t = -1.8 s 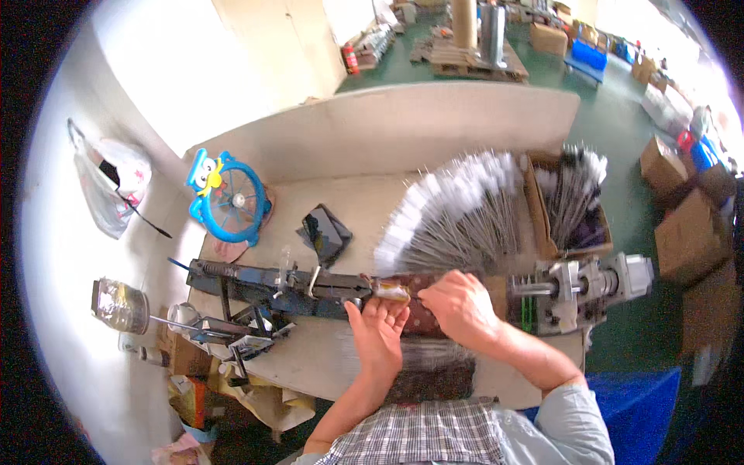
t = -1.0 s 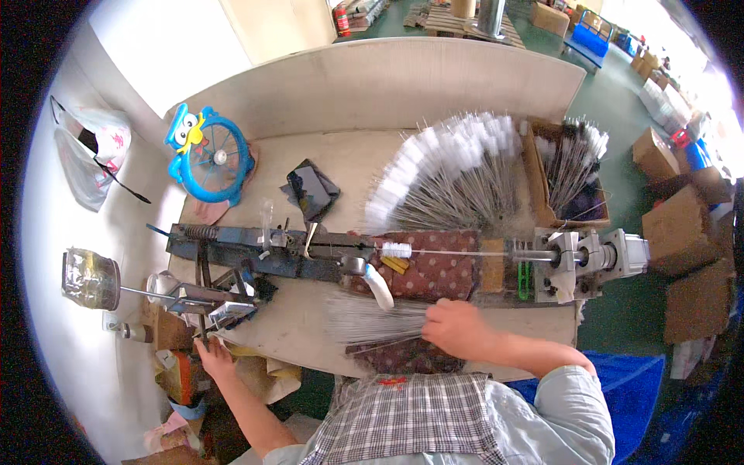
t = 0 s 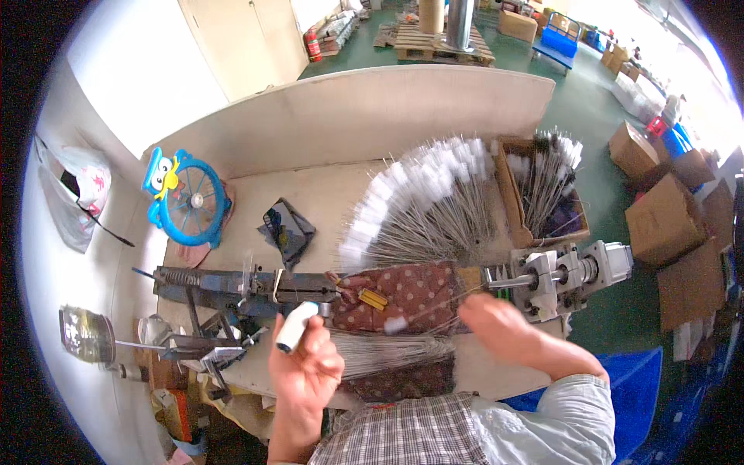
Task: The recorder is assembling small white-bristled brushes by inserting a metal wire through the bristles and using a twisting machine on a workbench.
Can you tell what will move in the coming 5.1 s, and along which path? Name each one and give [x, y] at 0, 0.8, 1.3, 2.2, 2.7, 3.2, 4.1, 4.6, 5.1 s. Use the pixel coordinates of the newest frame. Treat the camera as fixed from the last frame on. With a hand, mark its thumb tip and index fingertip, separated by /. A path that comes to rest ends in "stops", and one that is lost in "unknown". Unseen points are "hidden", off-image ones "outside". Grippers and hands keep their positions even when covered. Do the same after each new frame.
white lever handle: [295, 327] [324, 329] [327, 324] [353, 323] [347, 324] stops
small yellow comb tool: [373, 299] [373, 299] [372, 299] [370, 299] [381, 309] [385, 321] [403, 292] [374, 282] [369, 293]
wire stem for white brush: [424, 329] [450, 269] [429, 290] [411, 288] [411, 288] [411, 288] [411, 288] hidden hidden
white bristle tuft: hidden hidden hidden hidden hidden [261, 331] [372, 285] [358, 289] [354, 290]
left hand: [283, 317]/[307, 323] [428, 261]/[428, 256] [337, 324]/[359, 330] [359, 316]/[358, 314] [278, 333]/[282, 332] [251, 339]/[257, 342] [371, 293]/[376, 294] [355, 294]/[366, 300] [330, 294]/[355, 286]
right hand: [479, 326]/[469, 316] [468, 276]/[469, 269] [353, 301]/[352, 295] [387, 318]/[384, 317] [386, 316]/[376, 303] [399, 324]/[385, 315] [419, 298]/[414, 285] [373, 288]/[372, 279] [360, 302]/[360, 281]

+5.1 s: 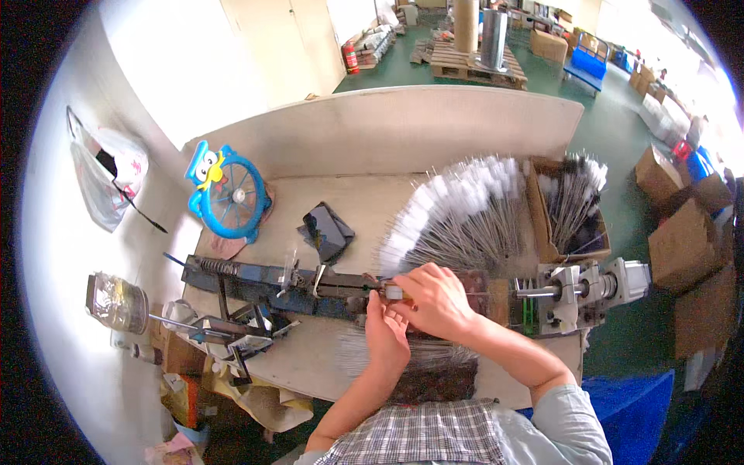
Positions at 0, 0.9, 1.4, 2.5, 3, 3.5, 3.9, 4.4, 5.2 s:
left hand: [369, 294]/[393, 289] [389, 300]/[390, 293] [378, 299]/[389, 295] [396, 296]/[395, 293] [359, 298]/[388, 288] [388, 314]/[389, 302] [228, 367]/[239, 367] [274, 363]/[281, 360] [379, 329]/[407, 339]
right hand: [399, 303]/[400, 284] [402, 305]/[397, 291] [396, 302]/[395, 280] [413, 302]/[410, 288] [426, 301]/[427, 293] [438, 315]/[436, 305] [445, 351]/[446, 347] [458, 343]/[460, 340] [472, 345]/[466, 337]

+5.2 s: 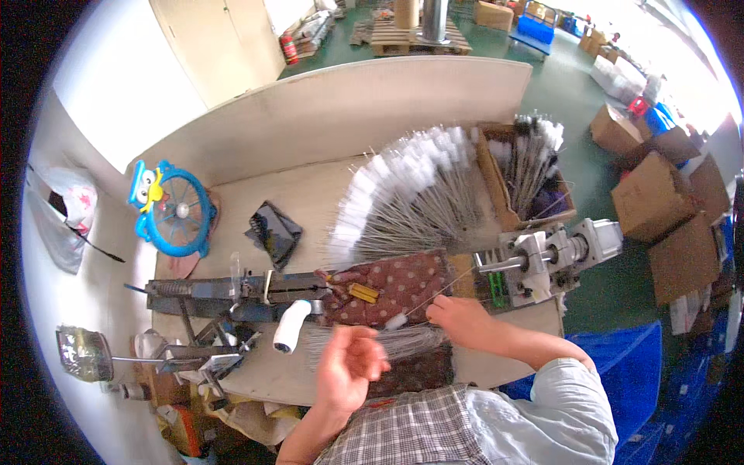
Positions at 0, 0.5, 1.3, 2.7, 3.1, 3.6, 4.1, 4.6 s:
white lever handle: [291, 325] [291, 325] [291, 325] [349, 322] [340, 317] stops
small yellow comb tool: [364, 293] [364, 293] [364, 293] hidden [357, 296] [360, 314] [379, 273] [403, 297]
wire stem for white brush: hidden hidden [394, 260] [408, 278] [401, 278] stops
white bristle tuft: hidden hidden hidden hidden hidden [256, 336] [368, 301] [365, 279]
left hand: [338, 329]/[370, 334] [457, 248]/[453, 251] [372, 346]/[371, 337] [354, 309]/[356, 310] [358, 319]/[342, 317] [245, 345]/[254, 346] [365, 311]/[372, 311] [365, 288]/[372, 285]
right hand: [443, 326]/[435, 320] [452, 327]/[448, 319] [460, 255]/[456, 252] [356, 291]/[356, 287] [372, 300]/[365, 291] [379, 315]/[362, 305] [396, 275]/[392, 262] [415, 293]/[408, 283]

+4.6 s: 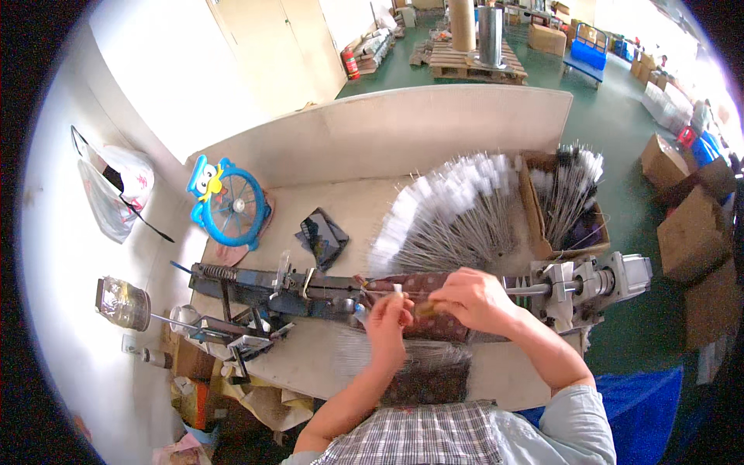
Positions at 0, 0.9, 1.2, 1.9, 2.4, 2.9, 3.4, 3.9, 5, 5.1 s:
small yellow comb tool: [427, 308] [399, 289] [395, 291] hidden hidden hidden hidden hidden [392, 292] [393, 294]
white bristle tuft: [398, 289] [362, 292] [366, 290] [359, 293] [365, 292] [363, 293] [363, 292] [367, 295] [380, 297] [380, 297]
left hand: [396, 297]/[403, 295] [361, 293]/[388, 291] [372, 296]/[382, 294] [380, 297]/[381, 295] [379, 297]/[380, 301] [379, 300]/[380, 301] [385, 296]/[385, 296] [385, 297]/[383, 295] [348, 300]/[380, 290] [349, 301]/[385, 291]
right hand: [439, 307]/[435, 297] [390, 296]/[392, 283] [392, 301]/[392, 279] [393, 304]/[387, 289] [397, 303]/[391, 288] [396, 303]/[392, 289] [398, 301]/[393, 286] [399, 304]/[395, 291] [420, 305]/[419, 299] [424, 308]/[422, 301]

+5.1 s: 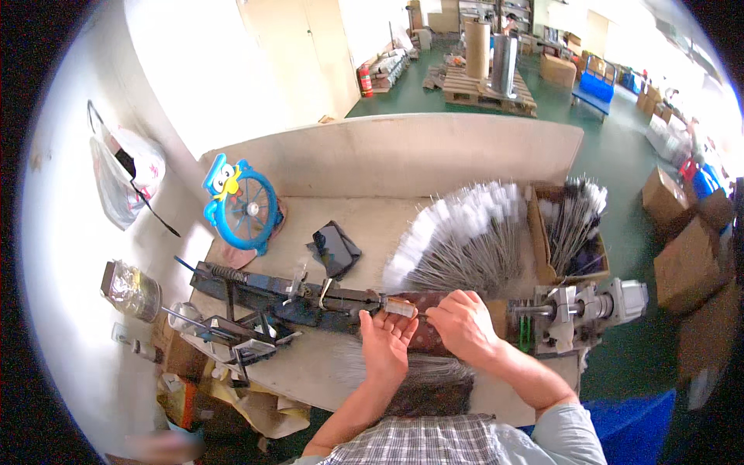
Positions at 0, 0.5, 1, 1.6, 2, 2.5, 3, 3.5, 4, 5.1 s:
white lever handle: hidden [386, 333] [386, 333] [398, 339] [338, 324] [338, 324] [338, 324] [338, 324] [338, 324] [388, 335]
thin metal wire: hidden hidden hidden hidden hidden hidden hidden hidden [447, 291] [450, 308]
white bristle tuft: [399, 308] [399, 308] [399, 308] [399, 308] [399, 308] [420, 320] hidden hidden hidden hidden
left hand: [361, 311]/[396, 304] [318, 344]/[322, 337] [228, 372]/[239, 372] [396, 326]/[398, 328] [372, 338]/[395, 345] [493, 309]/[498, 296] [469, 264]/[471, 257] [436, 339]/[439, 329] [405, 349]/[406, 341] [391, 328]/[383, 339]
right hand: [434, 321]/[432, 315] [445, 360]/[439, 353] [429, 377]/[436, 377] [409, 377]/[412, 370] [422, 367]/[424, 365] [451, 364]/[450, 361] [456, 361]/[453, 352] [506, 308]/[505, 304] [498, 299]/[497, 291] [387, 304]/[392, 302]

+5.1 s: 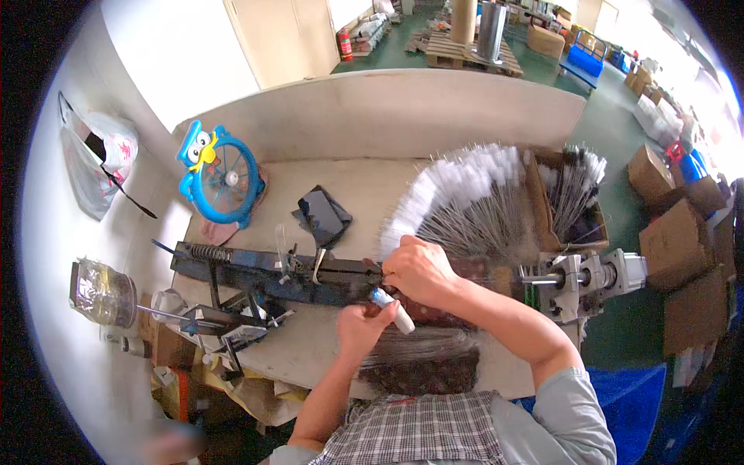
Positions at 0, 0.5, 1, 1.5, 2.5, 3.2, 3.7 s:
white lever handle: [394, 312] [381, 305] [384, 310] [384, 310] hidden hidden hidden
small yellow comb tool: hidden [406, 288] [410, 301] [428, 300] [400, 271] [408, 276] hidden
white bristle tuft: hidden hidden [283, 316] [294, 318] [396, 277] stops
left hand: [393, 302]/[384, 314] [401, 310]/[394, 307] [282, 321]/[291, 325] [286, 323]/[293, 324] [394, 281]/[401, 285] [375, 278]/[394, 277] [398, 282]/[397, 276]
right hand: [390, 277]/[395, 274] [416, 316]/[409, 307] [424, 306]/[418, 298] [447, 302]/[433, 287] [410, 274]/[413, 270] [404, 288]/[409, 263] [421, 290]/[416, 274]

